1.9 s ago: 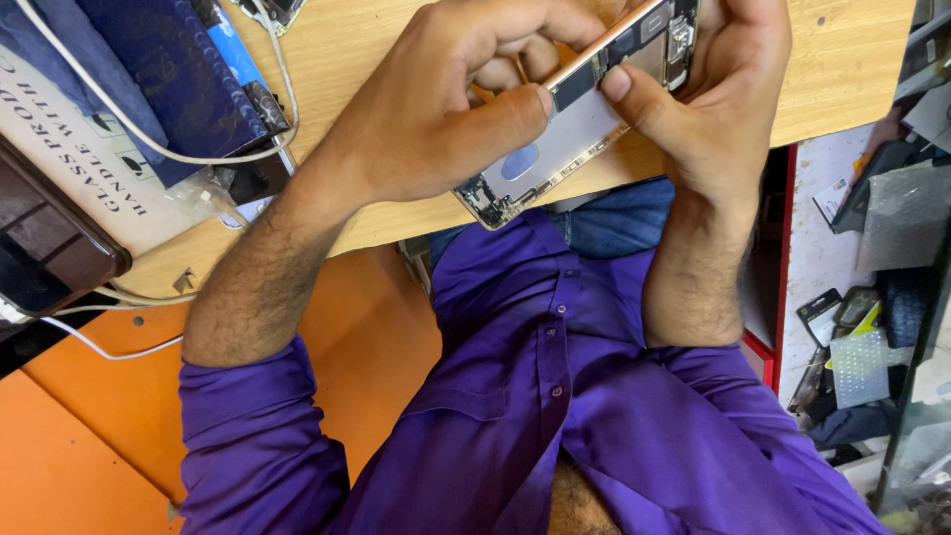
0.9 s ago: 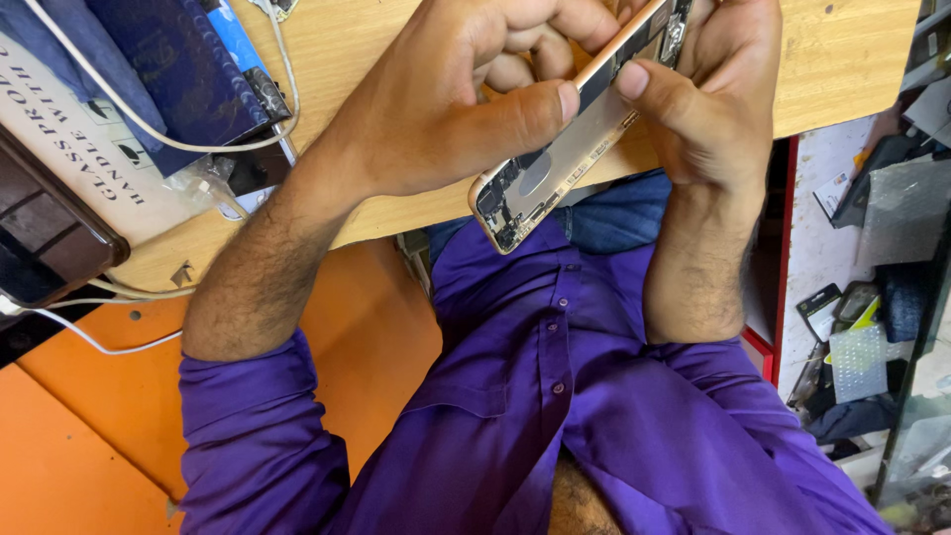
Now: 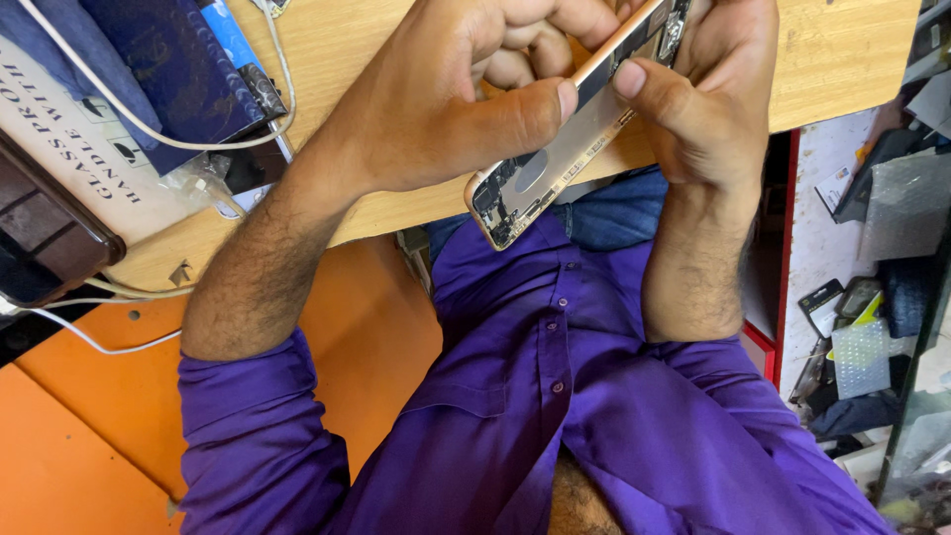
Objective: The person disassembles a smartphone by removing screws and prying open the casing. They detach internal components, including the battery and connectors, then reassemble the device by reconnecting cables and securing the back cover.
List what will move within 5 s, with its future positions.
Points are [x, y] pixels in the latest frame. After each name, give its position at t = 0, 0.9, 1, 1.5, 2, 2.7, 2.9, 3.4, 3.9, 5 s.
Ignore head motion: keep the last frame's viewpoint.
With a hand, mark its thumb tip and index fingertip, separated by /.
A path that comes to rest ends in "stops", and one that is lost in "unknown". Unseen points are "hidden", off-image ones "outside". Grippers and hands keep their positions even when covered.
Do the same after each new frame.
opened smartphone housing: [581, 120] [580, 124] [581, 123] [582, 124] [581, 114] [599, 46] [598, 47] [593, 47] [589, 50] [582, 48]
left hand: [568, 98]/[611, 53] [566, 105]/[603, 53] [568, 102]/[600, 58] [570, 101]/[612, 51] [552, 105]/[601, 43] [573, 51]/[545, 15] [572, 49]/[540, 24] [566, 53]/[534, 28] [571, 54]/[538, 30] [551, 51]/[545, 12]
right hand: [623, 72]/outside [627, 75]/outside [628, 73]/outside [627, 69]/outside [620, 69]/outside [603, 33]/outside [599, 38]/outside [594, 39]/outside [593, 39]/[679, 2] [588, 42]/[664, 8]

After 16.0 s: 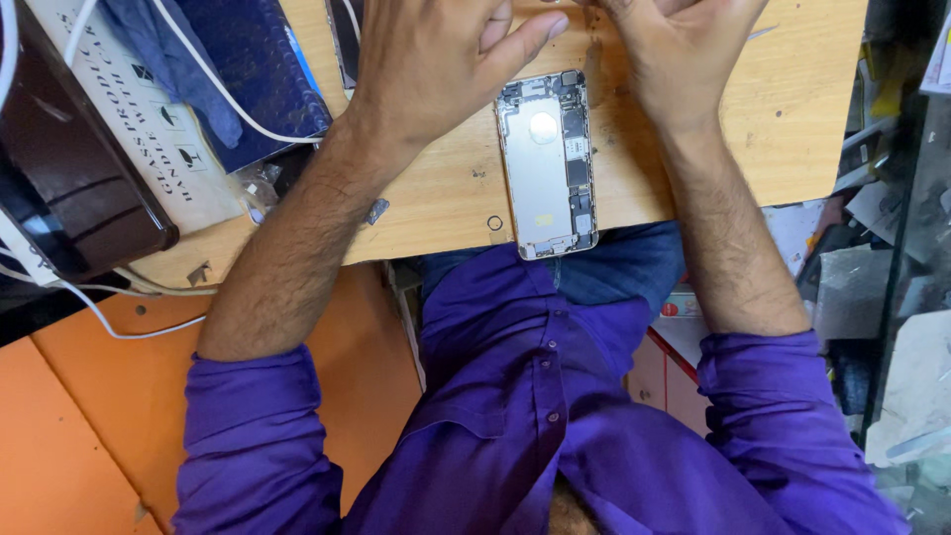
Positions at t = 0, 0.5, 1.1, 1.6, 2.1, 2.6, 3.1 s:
left hand: [543, 31]/[487, 37] [541, 24]/[485, 41] [534, 31]/[501, 21] [533, 29]/[503, 21] [523, 55]/[520, 20] [525, 93]/[549, 83] [534, 96]/[548, 81]

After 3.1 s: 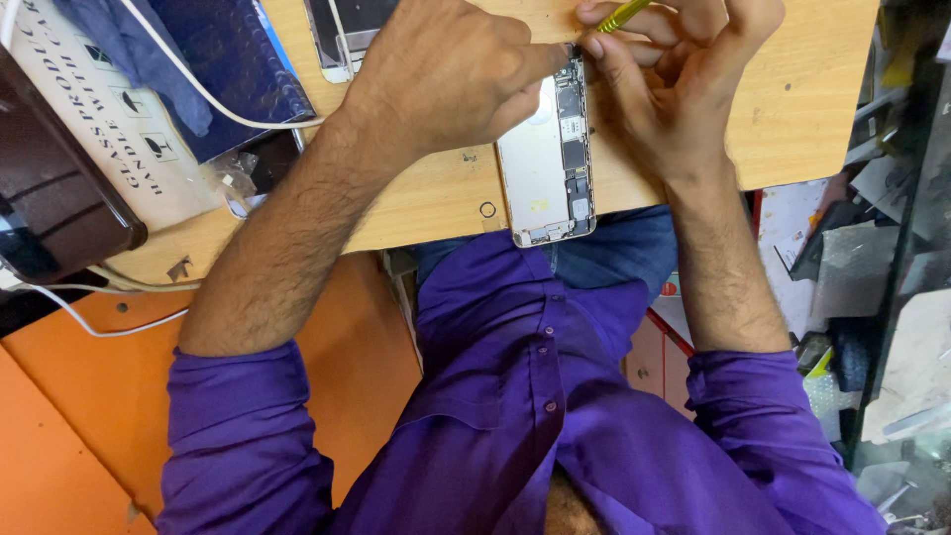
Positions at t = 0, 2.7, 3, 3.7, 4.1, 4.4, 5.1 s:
left hand: [530, 76]/[544, 60] outside outside outside outside outside outside
right hand: [600, 36]/outside outside outside outside outside outside outside

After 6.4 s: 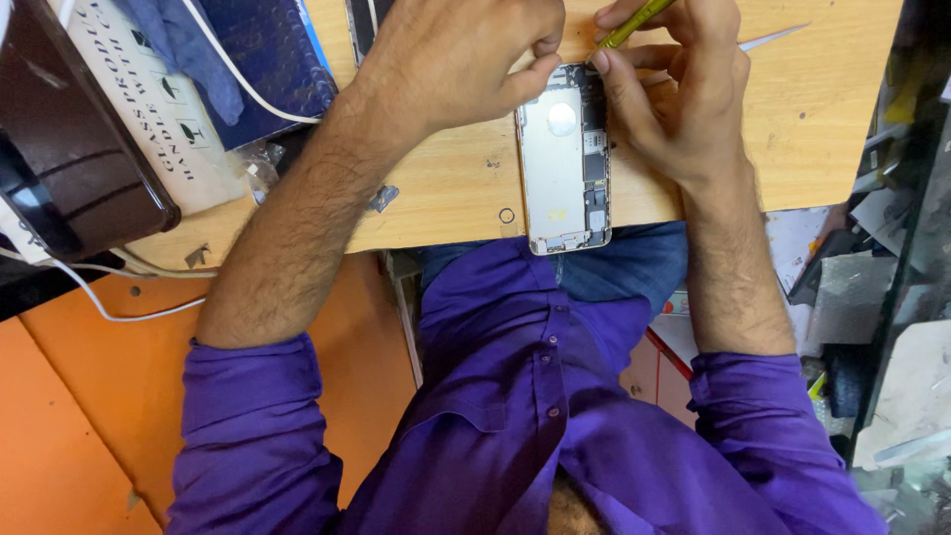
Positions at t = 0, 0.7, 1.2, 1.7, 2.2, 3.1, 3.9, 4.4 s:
yellow precision screwdriver: [637, 19] [631, 22] [629, 25] [628, 26] [625, 29] [621, 27] [609, 35] [606, 34]
left hand: [534, 62]/[529, 50] [538, 63]/[534, 45] [543, 59]/[532, 42] [543, 57]/[532, 44] [542, 55]/[534, 42] [543, 55]/[529, 46] [548, 57]/[534, 42] [542, 59]/[556, 51]
right hand: [601, 43]/outside [610, 42]/outside [611, 39]/outside [614, 40]/outside [605, 44]/outside [605, 38]/[632, 3] [625, 29]/[666, 4] [627, 31]/outside

